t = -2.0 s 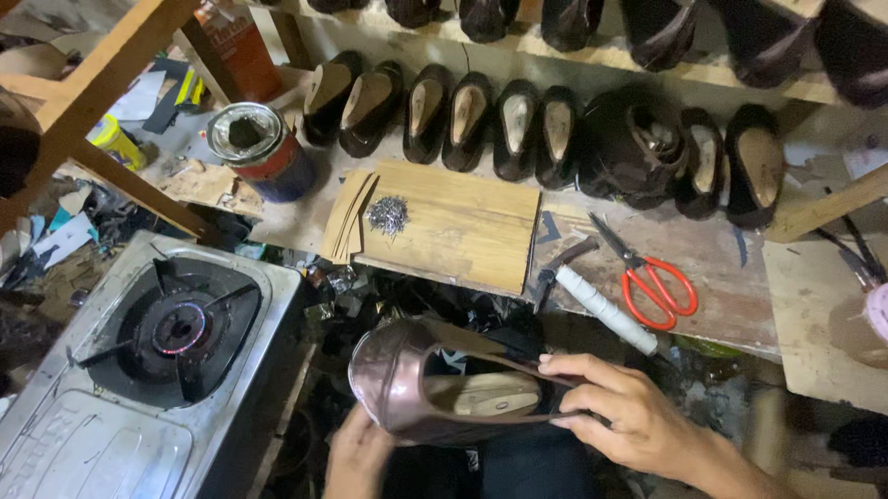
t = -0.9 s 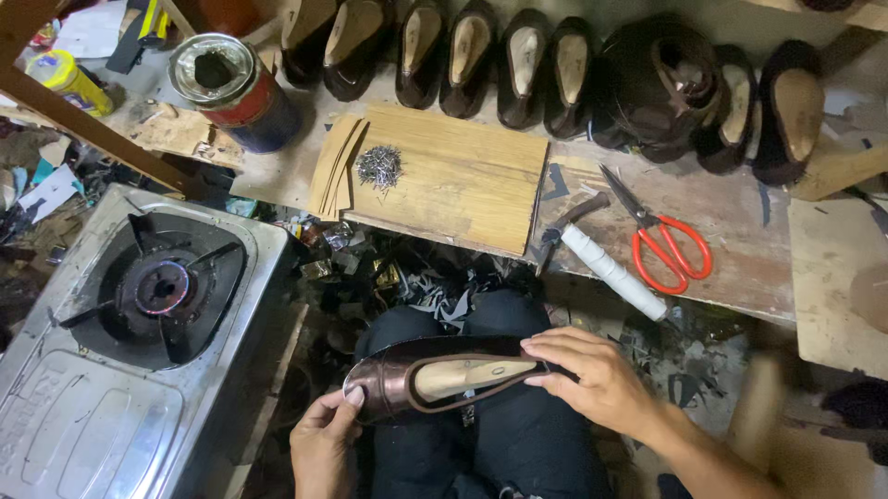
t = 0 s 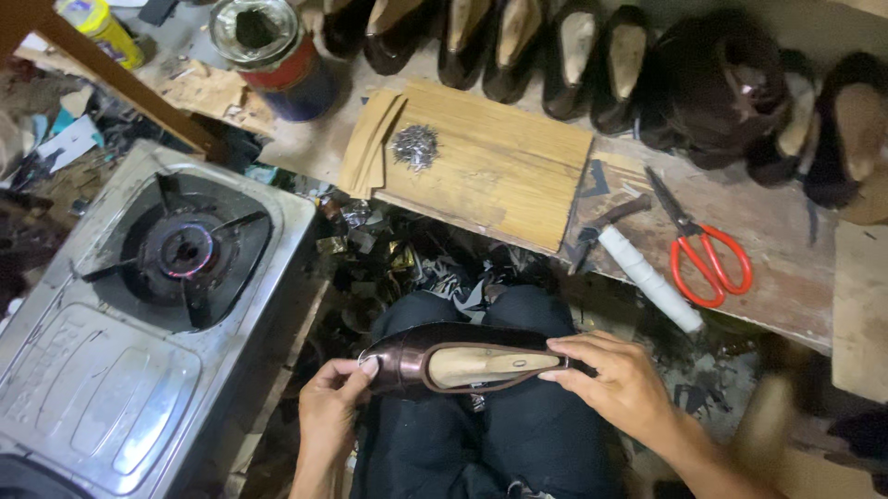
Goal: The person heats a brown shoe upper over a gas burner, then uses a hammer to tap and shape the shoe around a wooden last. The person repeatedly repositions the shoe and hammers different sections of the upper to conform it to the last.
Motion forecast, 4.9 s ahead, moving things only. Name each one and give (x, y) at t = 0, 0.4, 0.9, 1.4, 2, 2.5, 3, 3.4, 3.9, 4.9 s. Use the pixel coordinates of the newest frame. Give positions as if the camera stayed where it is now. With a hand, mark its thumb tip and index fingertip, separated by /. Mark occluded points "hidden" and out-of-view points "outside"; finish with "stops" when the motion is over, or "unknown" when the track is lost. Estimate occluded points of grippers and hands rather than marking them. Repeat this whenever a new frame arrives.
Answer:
brown shoe upper on wooden last: (465, 360) (464, 359) (468, 385) (484, 390) (483, 400) (498, 373) (459, 473) (446, 496) outside outside
lasting pliers with white-wrapped handles: hidden hidden hidden hidden hidden hidden hidden hidden (560, 483) outside
left hand: (371, 365)/(367, 370) (368, 358)/(366, 363) (354, 388)/(355, 390) (375, 398)/(374, 401) (367, 401)/(367, 406) (404, 404)/(408, 405) (442, 498)/(436, 431) (435, 456)/(437, 421) (439, 450)/(435, 413) outside
right hand: (553, 379)/(553, 345) (551, 376)/(552, 342) (566, 412)/(556, 365) (585, 407)/(581, 373) (584, 438)/(568, 398) (459, 456)/(452, 422) (467, 483)/(470, 437) (509, 454)/(506, 417) outside/(580, 463) outside

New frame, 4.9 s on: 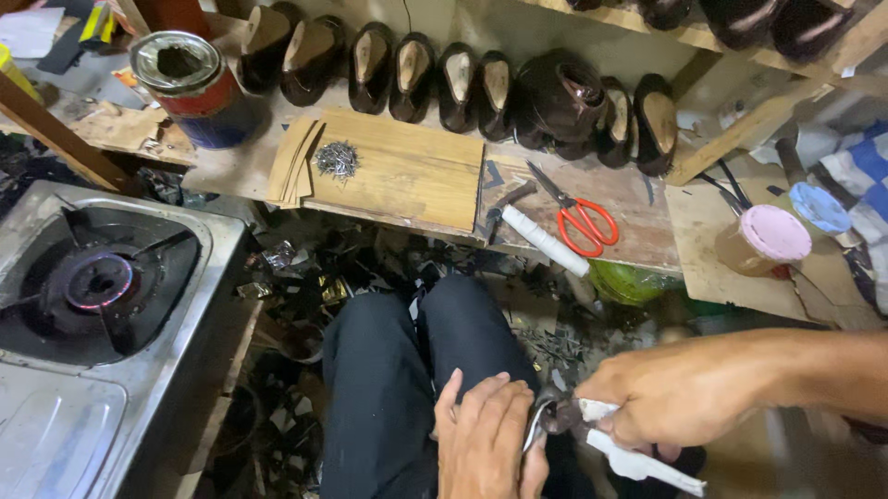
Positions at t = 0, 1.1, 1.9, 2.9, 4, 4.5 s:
brown shoe upper on wooden last: (534, 427) (552, 448) (484, 397) (473, 438) (451, 404) (436, 397)
lasting pliers with white-wrapped handles: (599, 432) (622, 447) (524, 399) (506, 416) (594, 429) (463, 377)
left hand: (540, 442)/(528, 394) (555, 466)/(546, 414) (476, 398)/(474, 350) (471, 388)/(471, 378) (427, 382)/(433, 332) (412, 372)/(420, 322)
right hand: (623, 441)/(625, 444) (622, 453)/(649, 468) (519, 411)/(523, 402) (510, 437)/(527, 433) (500, 381)/(506, 375) (478, 398)/(478, 377)

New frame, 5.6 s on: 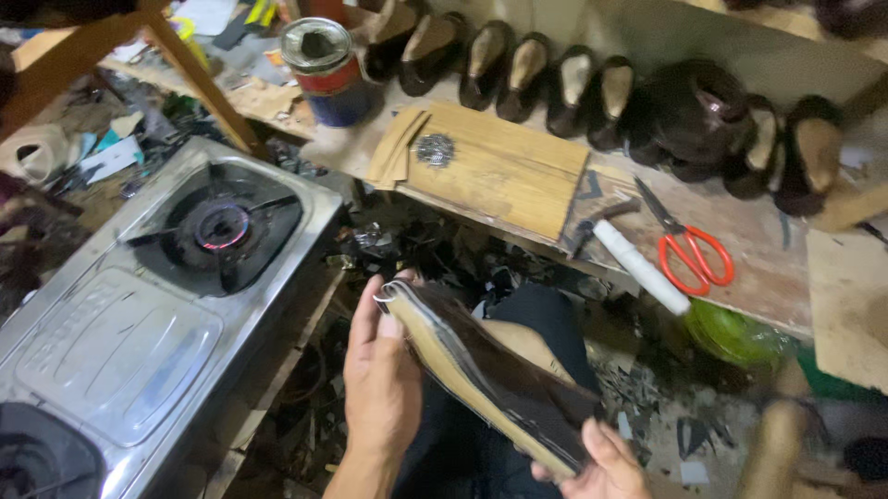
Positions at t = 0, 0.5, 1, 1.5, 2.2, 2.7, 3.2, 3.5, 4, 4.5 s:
brown shoe upper on wooden last: (486, 374) (465, 392) (468, 397) (489, 444) (486, 448) (484, 453) (504, 448) (525, 359) (500, 375) (485, 382)
lasting pliers with white-wrapped handles: hidden hidden hidden hidden hidden hidden hidden hidden (658, 431) (596, 425)
left hand: (393, 326)/(396, 286) (408, 379)/(417, 359) (416, 386)/(423, 363) (457, 461)/(468, 422) (439, 458)/(444, 443) (437, 433)/(470, 422) (471, 439)/(523, 422) (543, 409)/(514, 352) (547, 412)/(536, 370) (540, 412)/(529, 381)
right hand: (548, 432)/(539, 399) (526, 465)/(534, 408) (526, 462)/(545, 434) (542, 448)/(528, 429) (540, 450)/(543, 442) (542, 445)/(548, 446) (560, 427)/(551, 417) (592, 444)/(594, 427) (662, 472)/(667, 420) (594, 431)/(573, 423)

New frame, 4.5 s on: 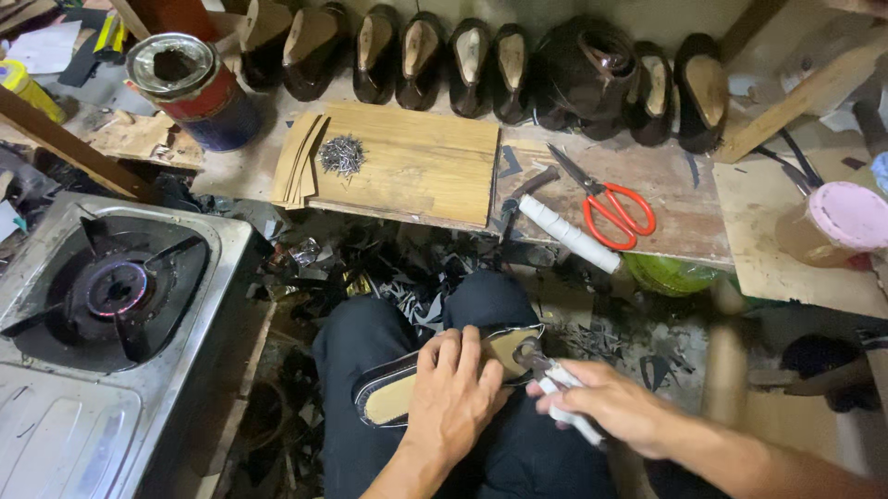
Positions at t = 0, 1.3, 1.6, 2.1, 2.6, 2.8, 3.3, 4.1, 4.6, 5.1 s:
brown shoe upper on wooden last: (444, 376) (433, 369) (436, 368) (442, 363) (437, 362) (427, 381) (431, 330) (440, 353) (432, 332) (429, 338)
lasting pliers with white-wrapped handles: (558, 388) (538, 360) (548, 352) (565, 358) (530, 378) (561, 376) (500, 404) (463, 448) (434, 408) (449, 421)
left hand: (503, 391)/(486, 363) (499, 379)/(491, 346) (498, 381)/(487, 351) (497, 377)/(485, 348) (499, 378)/(486, 351) (518, 368)/(512, 323) (383, 371)/(355, 331) (396, 453)/(393, 422) (373, 408)/(369, 372) (391, 383)/(383, 349)
right hand: (556, 395)/(537, 391) (540, 377)/(542, 374) (533, 356)/(528, 365) (556, 345)/(538, 349) (524, 387)/(523, 394) (555, 369)/(545, 382) (493, 408)/(479, 404) (463, 467)/(446, 421) (436, 421)/(438, 407) (456, 436)/(446, 406)

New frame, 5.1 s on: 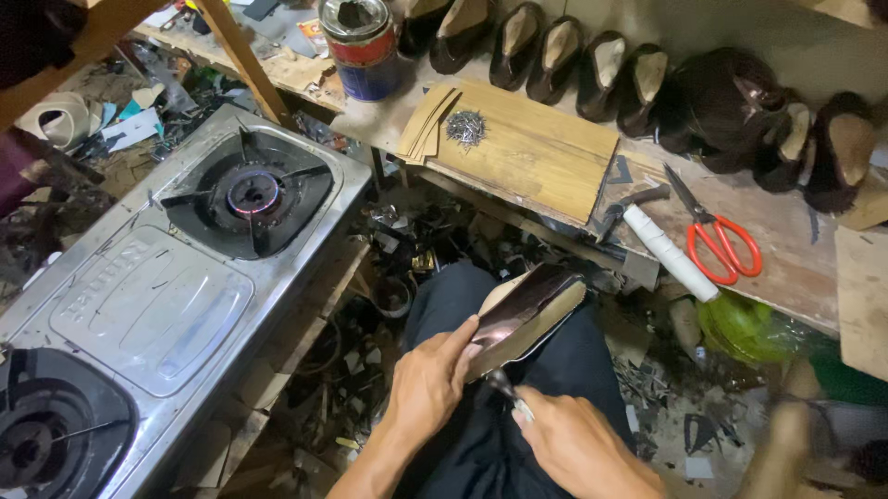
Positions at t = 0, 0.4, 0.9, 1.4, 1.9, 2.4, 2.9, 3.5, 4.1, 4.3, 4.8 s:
brown shoe upper on wooden last: (520, 322) (521, 312) (526, 314) (454, 404) (478, 362) (547, 364) (566, 390) (571, 398) (557, 398) (564, 408) (559, 402)
lasting pliers with white-wrapped handles: (518, 403) (511, 397) (510, 429) (592, 313) (514, 127) (597, 348) (612, 349) (624, 387) (604, 382) (626, 378) (602, 383)
left hand: (476, 351)/(474, 319) (462, 366)/(463, 311) (463, 399)/(484, 332) (408, 403)/(421, 347) (483, 358)/(475, 313) (555, 340)/(545, 302) (584, 362)/(572, 314) (585, 351)/(576, 317) (566, 336)/(564, 314) (587, 349)/(575, 318) (569, 334)/(564, 314)
right hand: (523, 419)/(517, 390) (507, 399)/(513, 390) (509, 441)/(496, 421) (585, 328)/(577, 308) (517, 138)/(520, 139) (602, 358)/(571, 338) (630, 371)/(600, 328) (625, 391)/(609, 379) (601, 392)/(597, 364) (638, 397)/(613, 365) (600, 393)/(595, 348)

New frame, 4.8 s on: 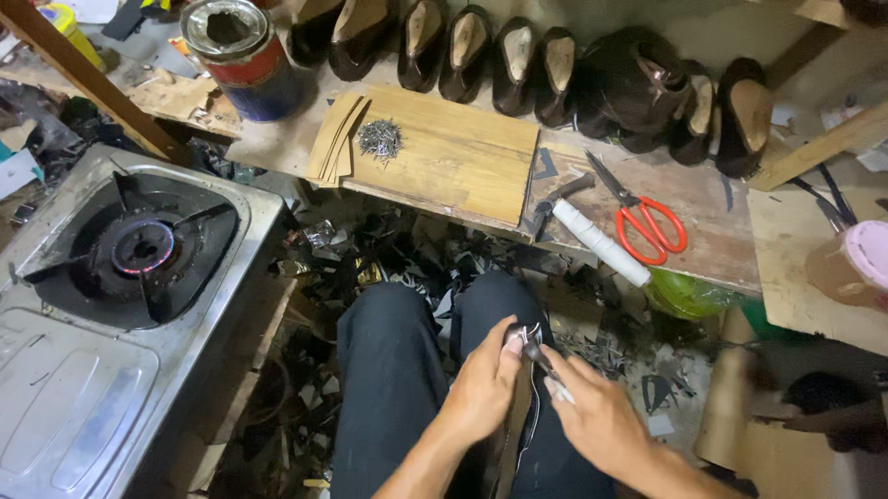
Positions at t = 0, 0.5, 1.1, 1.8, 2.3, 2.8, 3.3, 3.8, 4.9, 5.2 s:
brown shoe upper on wooden last: (516, 413) (515, 413) (521, 419) (527, 425) (534, 433) (532, 442) (527, 450) (523, 457) (470, 379) (469, 375)
lasting pliers with white-wrapped handles: (555, 383) (557, 381) (559, 386) (564, 400) (575, 407) (577, 445) (581, 437) (564, 447) hidden hidden
hammer with white-wrapped handle: (594, 237) (594, 237) (594, 237) (594, 237) (594, 237) (594, 237) (594, 237) (594, 237) (586, 229) (644, 330)
left hand: (515, 342)/(510, 320) (517, 346)/(515, 319) (518, 344)/(521, 322) (525, 361)/(526, 332) (537, 373)/(531, 344) (523, 387)/(518, 355) (529, 419)/(520, 365) (518, 390)/(522, 375) (432, 303)/(471, 307) (424, 297)/(471, 304)
right hand: (554, 393)/(544, 348) (558, 391)/(550, 341) (563, 399)/(554, 344) (564, 409)/(558, 365) (577, 418)/(569, 385) (572, 451)/(563, 462) (573, 451)/(574, 439) (552, 454)/(563, 454) (575, 224)/(582, 194) (594, 337)/(583, 315)

